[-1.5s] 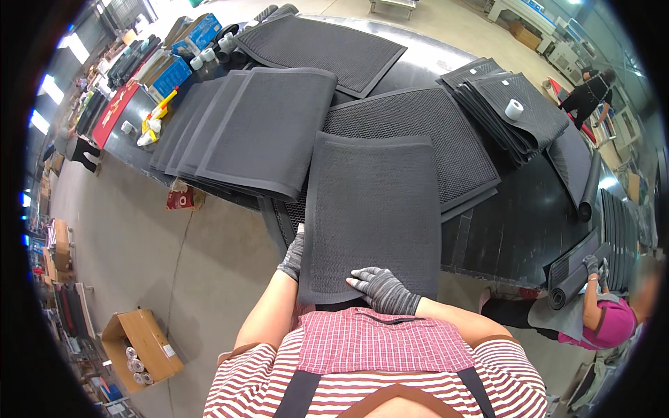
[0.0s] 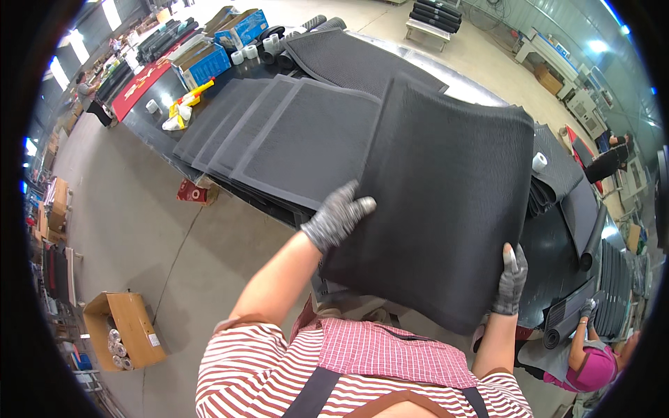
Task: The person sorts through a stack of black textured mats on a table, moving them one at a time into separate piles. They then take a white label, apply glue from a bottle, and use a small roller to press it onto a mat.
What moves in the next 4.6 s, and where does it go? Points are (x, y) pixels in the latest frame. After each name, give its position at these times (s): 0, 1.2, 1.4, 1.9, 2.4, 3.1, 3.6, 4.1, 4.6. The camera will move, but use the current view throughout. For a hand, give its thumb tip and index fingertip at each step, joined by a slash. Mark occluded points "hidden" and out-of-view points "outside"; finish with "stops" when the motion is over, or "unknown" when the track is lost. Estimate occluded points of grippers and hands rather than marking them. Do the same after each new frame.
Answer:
black textured mat: (434, 199) (343, 165) stops
black textured mat: (479, 189) (479, 189) (432, 217) (434, 212) (448, 253) (469, 283) (476, 278) (483, 282) (477, 267)
left hand: (374, 203)/(367, 182) (309, 170)/(303, 152) (310, 169)/(304, 151) unknown
right hand: (507, 246)/(502, 237) (457, 265)/(455, 274) (459, 254)/(455, 266) (456, 243)/(454, 248) (481, 307)/(484, 307) (483, 351)/(476, 351) (486, 337)/(479, 330) (484, 340)/(475, 335) (485, 340)/(482, 339)

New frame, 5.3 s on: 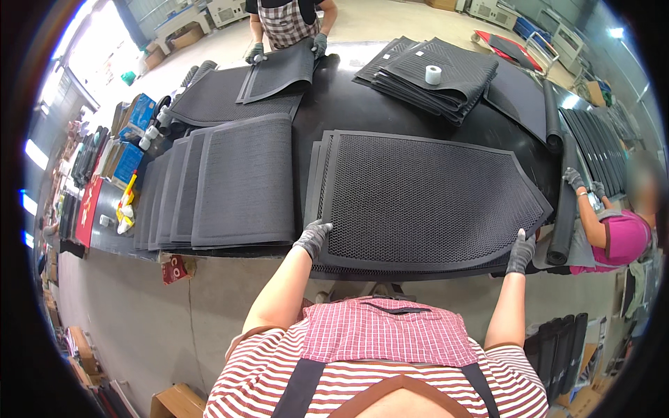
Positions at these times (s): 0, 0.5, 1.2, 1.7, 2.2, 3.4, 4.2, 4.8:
black textured mat: (429, 199) (423, 198) (398, 188) (390, 198) (392, 201) (309, 171) (310, 170) (304, 172)
black textured mat: hidden hidden (471, 203) (471, 203) (471, 203) (471, 203) (430, 213) (456, 212)
left hand: (330, 223)/(333, 222) (333, 227)/(329, 226) (323, 208)/(344, 218) (343, 223)/(339, 226) (353, 236)/(341, 235) (270, 206)/(257, 200) (292, 209)/(278, 192) (289, 210)/(278, 205)
right hand: (520, 229)/(530, 228) (524, 244)/(529, 248) (357, 241)/(358, 236) (345, 260)/(342, 252) (443, 211)/(453, 205) (359, 176)/(369, 176) (481, 271)/(465, 266) (519, 250)/(511, 255)

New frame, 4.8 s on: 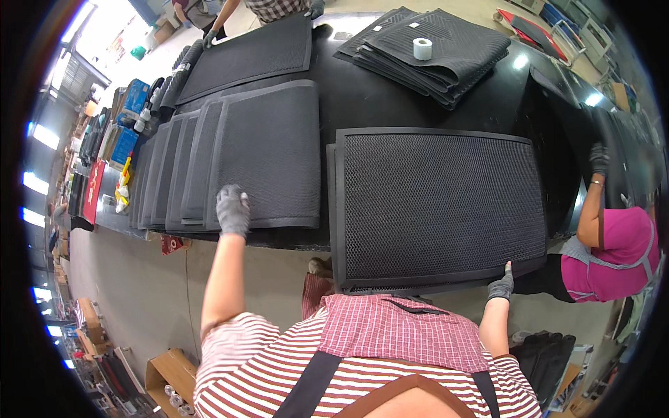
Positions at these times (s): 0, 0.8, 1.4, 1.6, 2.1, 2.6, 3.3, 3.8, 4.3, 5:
black textured mat: (439, 207) (454, 193) (442, 189) (450, 190) (448, 189) (433, 158) (406, 185) (397, 151) (320, 154) (311, 156)
left hand: (252, 196)/(243, 191) (347, 240)/(332, 220) (344, 221)/(333, 216) (347, 221)/(343, 215) (347, 220)/(345, 212) (338, 205)/(355, 210) (357, 216)/(352, 215) (325, 204)/(315, 180) (263, 197)/(253, 187) (327, 214)/(323, 190)
right hand: (510, 258)/(502, 260) (509, 256)/(505, 266) (506, 247)/(507, 254) (515, 245)/(512, 252) (539, 231)/(537, 232) (413, 234)/(411, 209) (447, 210)/(465, 197) (457, 177)/(465, 170) (370, 171)/(388, 168) (496, 259)/(489, 265)

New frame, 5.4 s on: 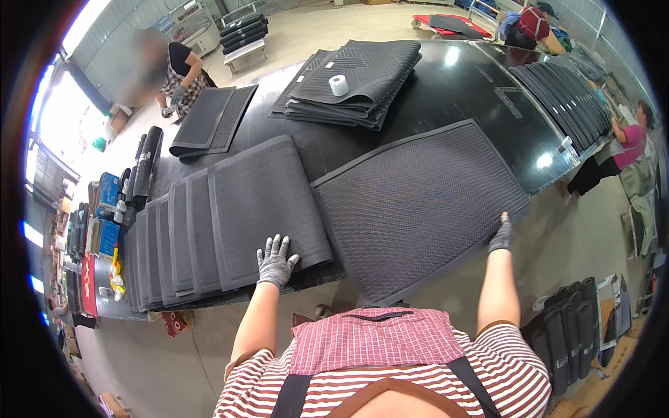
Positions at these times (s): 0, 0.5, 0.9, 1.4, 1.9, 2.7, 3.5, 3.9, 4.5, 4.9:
black textured mat: (420, 207) (449, 199) (459, 202) (450, 206) (408, 206) (407, 210) (302, 203) (297, 203) (264, 203) (264, 203)
left hand: (298, 256)/(285, 237) (364, 280)/(362, 284) (362, 267)/(360, 263) (362, 255)/(364, 244) (356, 241)/(359, 246) (380, 230)/(370, 211) (277, 237)/(267, 231) (270, 240)/(259, 230) (247, 339)/(246, 333) (193, 362)/(194, 359)
right hand: (504, 212)/(499, 214) (502, 223)/(497, 227) (509, 226)/(501, 229) (515, 203)/(515, 196) (410, 277)/(397, 265) (462, 210)/(462, 207) (367, 201)/(374, 200) (360, 184)/(371, 167) (277, 227)/(277, 204) (294, 186)/(302, 180)

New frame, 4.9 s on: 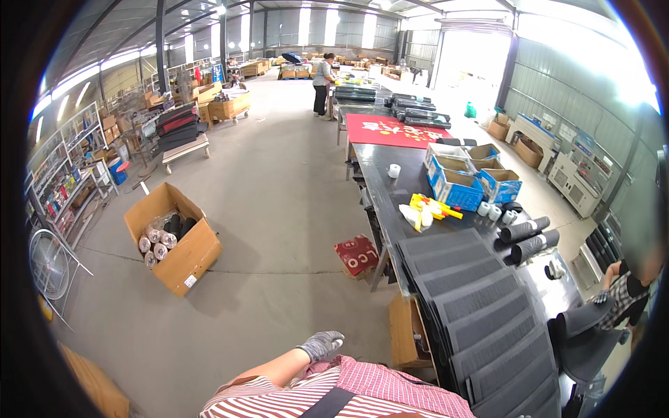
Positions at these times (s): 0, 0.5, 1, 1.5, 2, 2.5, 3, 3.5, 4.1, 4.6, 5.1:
clear plastic bag of white labels: (414, 216) (414, 216) (406, 210) (408, 218) (422, 232) (499, 344) (529, 394) (520, 399) (521, 388) (521, 388) (528, 403)
white glue bottle: (426, 217) (426, 217) (421, 219) (428, 224) (455, 261) outside outside outside outside outside outside
small roller with yellow handle: hidden (417, 218) (416, 220) (423, 225) (457, 272) outside outside outside outside outside outside
left hand: (344, 344)/(344, 339) (361, 286)/(362, 282) (405, 225)/(407, 220) (404, 237)/(411, 224) (408, 230)/(409, 228) (492, 327)/(495, 326) (517, 385)/(521, 383) outside outside outside/(527, 414) (512, 396)/(519, 391)
right hand: (514, 417)/outside (470, 276)/(470, 273) (419, 230)/(426, 227) (417, 238)/(431, 236) (439, 269)/(447, 270) outside outside outside outside outside outside

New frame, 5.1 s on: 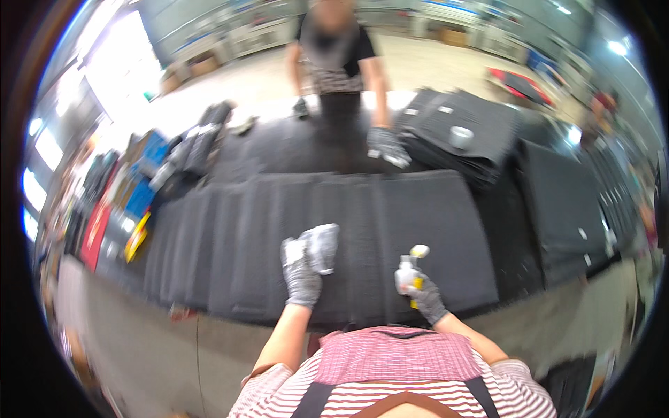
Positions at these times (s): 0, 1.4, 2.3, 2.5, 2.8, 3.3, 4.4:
clear plastic bag of white labels: (319, 248) (339, 275) (315, 261) (321, 264) (325, 269) (343, 266) (342, 262)
white glue bottle: (405, 275) (493, 248) (489, 249) (489, 249) (489, 249) (488, 241) (378, 300)
small roller with yellow handle: (416, 275) (494, 244) (501, 262) (492, 265) (472, 260) (425, 297) hidden
left hand: (307, 254)/(306, 243) (333, 298)/(325, 290) (310, 291)/(302, 273) (309, 289)/(305, 276) (315, 291)/(311, 278) (329, 287)/(328, 276) (337, 279)/(334, 275)
right hand: (403, 287)/(405, 273) (489, 252)/(493, 246) (497, 266)/(501, 263) (491, 268)/(496, 264) (477, 268)/(478, 261) (485, 241)/(490, 230) (382, 286)/(378, 279)

